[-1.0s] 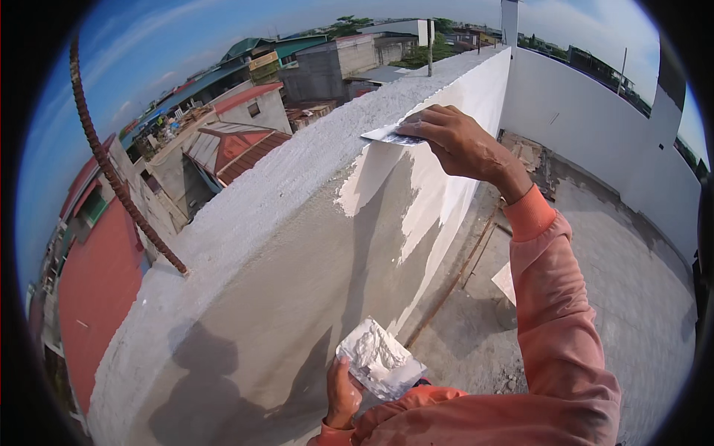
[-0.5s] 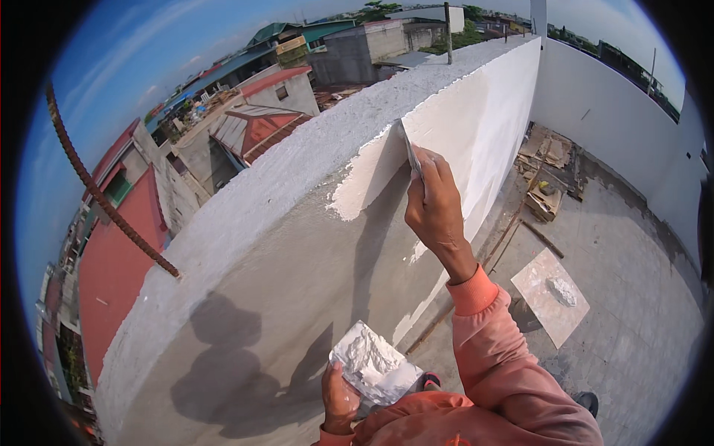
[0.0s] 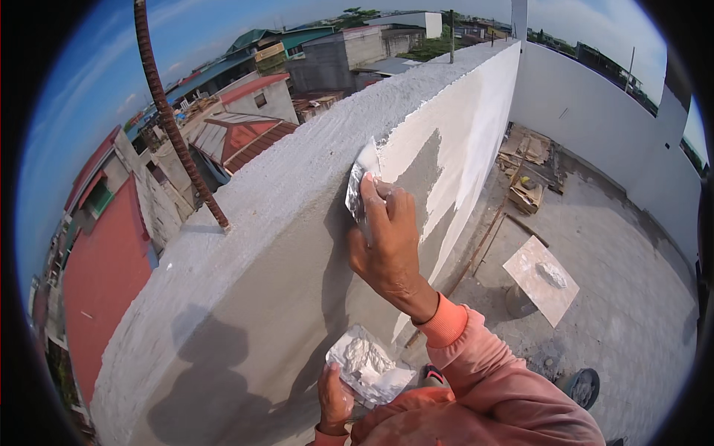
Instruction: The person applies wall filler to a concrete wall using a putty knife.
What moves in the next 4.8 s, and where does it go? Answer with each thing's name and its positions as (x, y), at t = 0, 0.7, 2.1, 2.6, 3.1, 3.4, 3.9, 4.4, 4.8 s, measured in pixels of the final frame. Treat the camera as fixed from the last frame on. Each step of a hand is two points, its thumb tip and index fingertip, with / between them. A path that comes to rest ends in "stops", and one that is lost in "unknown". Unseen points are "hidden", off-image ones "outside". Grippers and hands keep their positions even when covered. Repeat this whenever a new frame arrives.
steel putty knife blade: (363, 182) (428, 345) (416, 156) (385, 200) (307, 300) (466, 158) (399, 174) (330, 277) (444, 109)
metal plate holding white filler: (368, 367) (393, 328) (393, 340) (392, 341) (400, 351) (381, 359) (386, 366) stops
left hand: (332, 365)/(346, 351) (358, 327)/(381, 312) (359, 337)/(376, 326) (359, 336)/(374, 327) (360, 354)/(353, 339) (348, 367)/(359, 349) (353, 375)/(364, 356) (350, 376)/(357, 360) (350, 378)/(354, 360)
right hand: (371, 226)/(368, 175) (461, 355)/(425, 347) (420, 186)/(418, 157) (383, 237)/(387, 191) (335, 338)/(321, 294) (467, 181)/(468, 178) (397, 208)/(402, 162) (358, 304)/(346, 268) (467, 114)/(454, 104)

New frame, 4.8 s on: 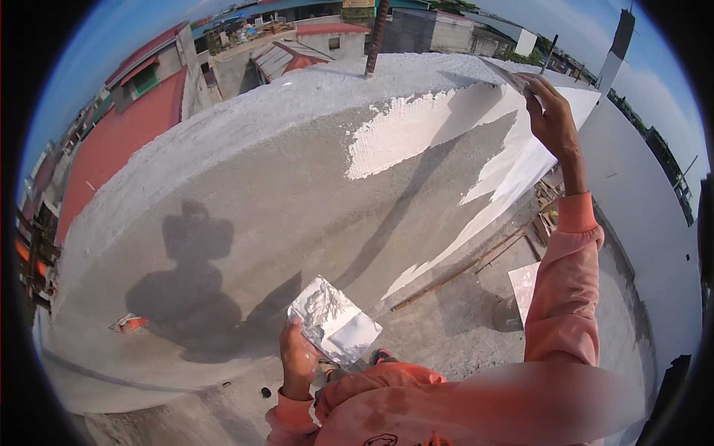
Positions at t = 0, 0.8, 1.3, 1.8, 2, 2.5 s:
steel putty knife blade: (505, 77) (457, 120) (358, 208) (334, 347) (338, 350) (452, 201)
right hand: (528, 92)/(518, 76) (445, 143)/(455, 123) (378, 251)/(364, 205) (356, 370)/(333, 346) (377, 364)/(347, 347) (459, 209)/(454, 199)

